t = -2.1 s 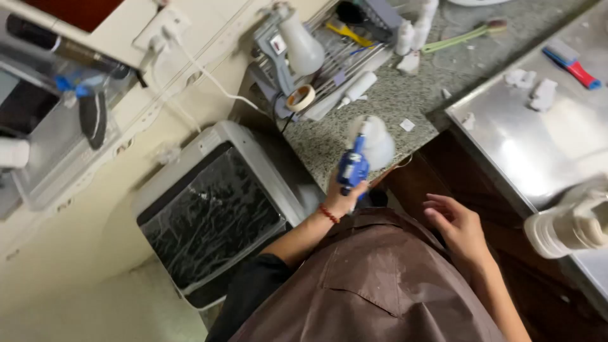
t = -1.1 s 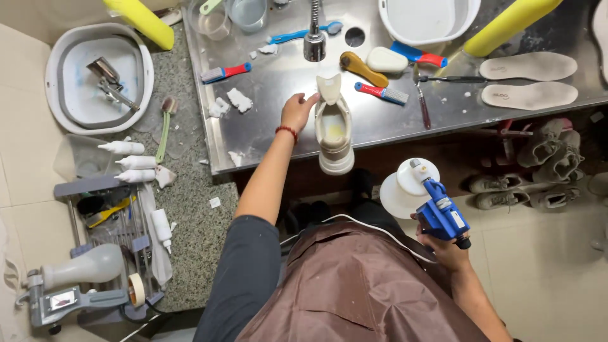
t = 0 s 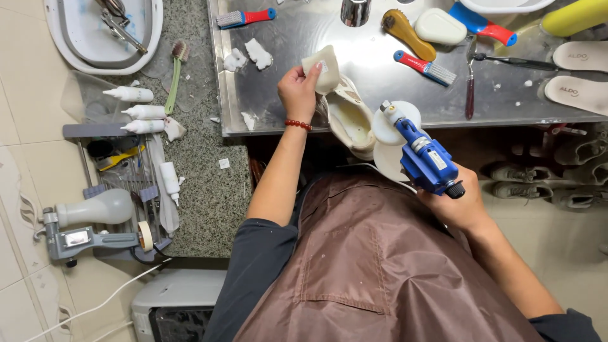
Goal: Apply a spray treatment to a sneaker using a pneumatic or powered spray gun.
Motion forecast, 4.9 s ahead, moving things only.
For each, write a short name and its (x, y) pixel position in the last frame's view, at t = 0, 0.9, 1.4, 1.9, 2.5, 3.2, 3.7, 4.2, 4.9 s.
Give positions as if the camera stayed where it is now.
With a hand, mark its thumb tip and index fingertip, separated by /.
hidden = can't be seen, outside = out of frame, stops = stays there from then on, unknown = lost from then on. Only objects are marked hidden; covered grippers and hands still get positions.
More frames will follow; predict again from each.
blue spray gun with white bottle: (416, 154) (402, 155) (400, 158) (401, 158) (402, 158) (406, 154) (406, 150) (405, 152) (397, 156)
left hand: (318, 65)/(314, 68) (307, 57)/(315, 63) (305, 58)/(314, 64) (306, 58)/(314, 64) (308, 59)/(315, 66) (326, 72)/(321, 65) (328, 72)/(322, 67) (330, 73)/(324, 67) (329, 69)/(326, 61)
right hand: (422, 189)/(421, 174) (413, 197)/(410, 175) (414, 199)/(416, 182) (414, 199)/(417, 182) (413, 198)/(413, 179) (412, 197)/(411, 179) (410, 191)/(409, 172) (410, 191)/(409, 174) (406, 196)/(407, 183)

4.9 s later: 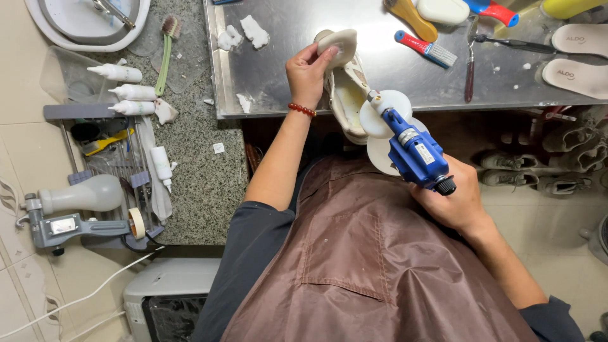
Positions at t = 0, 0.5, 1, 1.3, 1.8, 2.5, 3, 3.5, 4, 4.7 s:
blue spray gun with white bottle: (406, 143) (403, 143) (403, 142) (406, 141) (426, 132) (435, 144) (435, 150) (420, 150) (405, 150) (398, 146)
left hand: (334, 50)/(331, 41) (340, 49)/(335, 42) (340, 51)/(334, 50) (342, 53)/(336, 52) (341, 55)/(336, 52) (304, 37)/(298, 26) (296, 36)/(302, 45) (316, 73)/(310, 64) (307, 72)/(311, 75) (307, 69)/(313, 68)
right hand: (414, 185)/(416, 171) (414, 181)/(415, 160) (414, 183)/(417, 165) (415, 181)/(416, 163) (426, 170)/(424, 153) (436, 186)/(440, 173) (437, 189)/(439, 175) (426, 188)/(426, 167) (416, 187)/(420, 165) (413, 185)/(414, 162)

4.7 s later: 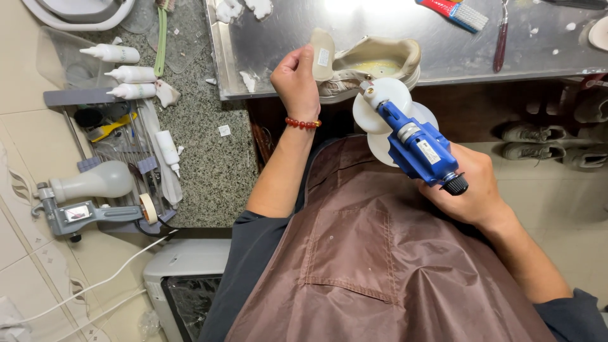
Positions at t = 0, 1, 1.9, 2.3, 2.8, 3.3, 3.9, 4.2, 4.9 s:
blue spray gun with white bottle: (408, 138) (411, 138) (410, 140) (411, 139) (398, 147) (423, 143) (454, 139) (455, 135) (421, 123)
left hand: (307, 48)/(314, 47) (294, 54)/(303, 51) (290, 53)/(300, 50) (292, 52)/(300, 49) (296, 55)/(302, 53) (289, 56)/(293, 54) (341, 44)/(345, 33) (350, 29)/(341, 29) (346, 49)/(337, 59)
right hand: (423, 180)/(425, 155) (424, 179)/(427, 157) (426, 181)/(431, 161) (427, 180)/(431, 158) (417, 186)/(423, 160) (439, 180)/(446, 159) (455, 182)/(457, 171) (448, 184)/(454, 168) (430, 172)/(432, 157)

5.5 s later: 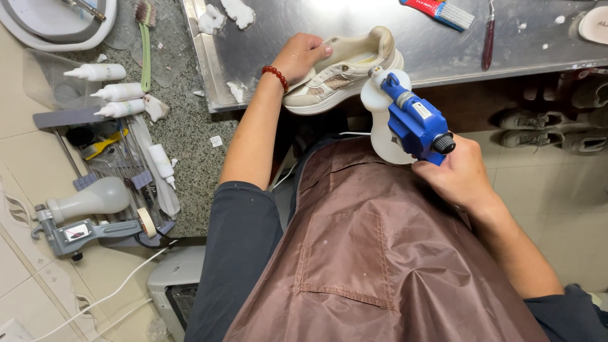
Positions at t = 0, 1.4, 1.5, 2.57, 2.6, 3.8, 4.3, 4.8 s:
blue spray gun with white bottle: (407, 116) (421, 124) (421, 124) (404, 119) (404, 119) (400, 119) (407, 117) (413, 120)
left hand: (331, 49)/(325, 58) (333, 30)/(320, 48) (332, 33)/(319, 48) (324, 54)/(327, 58) (323, 54)/(327, 58) (322, 50)/(329, 57) (321, 52)/(327, 56) (329, 37)/(322, 24)

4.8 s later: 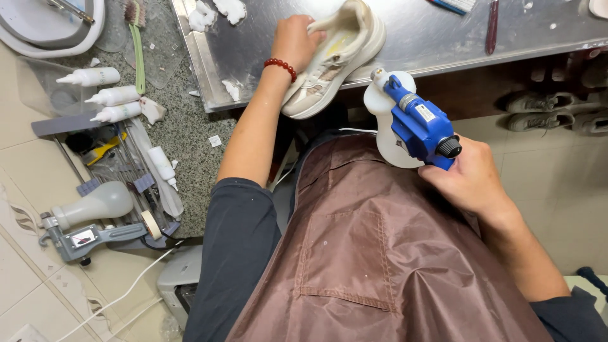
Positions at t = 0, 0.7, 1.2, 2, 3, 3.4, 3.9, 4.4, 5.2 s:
beige and white sneaker: (334, 59) (331, 64) (332, 54) (330, 71) (330, 74) (331, 74) (331, 75) (324, 71) (322, 69)
left hand: (323, 36)/(315, 23) (313, 46)/(315, 46) (322, 71)/(322, 65) (313, 66)/(309, 56) (320, 75)/(327, 71) (324, 75)/(325, 77) (325, 76)/(326, 76) (308, 59)/(315, 46) (303, 60)/(320, 49)
right hand: (426, 168)/(430, 151) (424, 168)/(427, 153) (420, 166)/(421, 148) (420, 168)/(420, 148) (419, 161)/(415, 135) (420, 162)/(416, 136) (422, 161)/(421, 136) (424, 165)/(425, 140) (419, 165)/(418, 141)

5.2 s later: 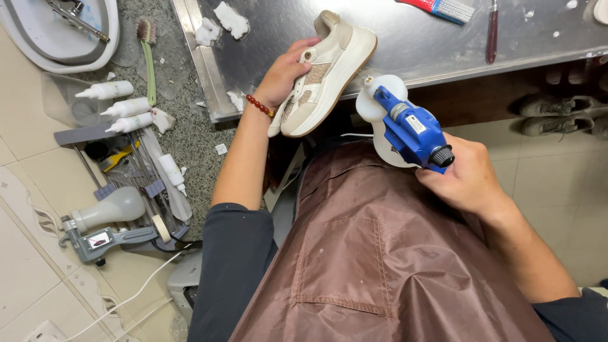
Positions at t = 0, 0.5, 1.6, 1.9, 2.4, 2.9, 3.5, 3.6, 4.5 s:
blue spray gun with white bottle: (405, 126) (405, 130) (413, 121) (414, 119) (418, 117) (430, 125) (431, 122) (433, 122) (401, 122)
beige and white sneaker: (327, 74) (327, 75) (327, 75) (327, 76) (331, 81) (339, 83) (343, 85) (345, 87) (341, 101)
left hand: (308, 66)/(325, 55) (310, 67)/(326, 56) (311, 67)/(326, 57) (310, 69)/(327, 58) (322, 65)/(335, 59) (346, 53)/(348, 15) (348, 34)/(363, 21) (346, 30)/(359, 27) (324, 51)/(329, 55)
right hand: (423, 170)/(422, 146) (425, 175)/(424, 152) (427, 167)/(427, 144) (427, 165)/(429, 144) (430, 165)/(431, 142) (434, 172)/(436, 153) (432, 173)/(434, 154) (432, 173)/(434, 152) (422, 165)/(418, 142)

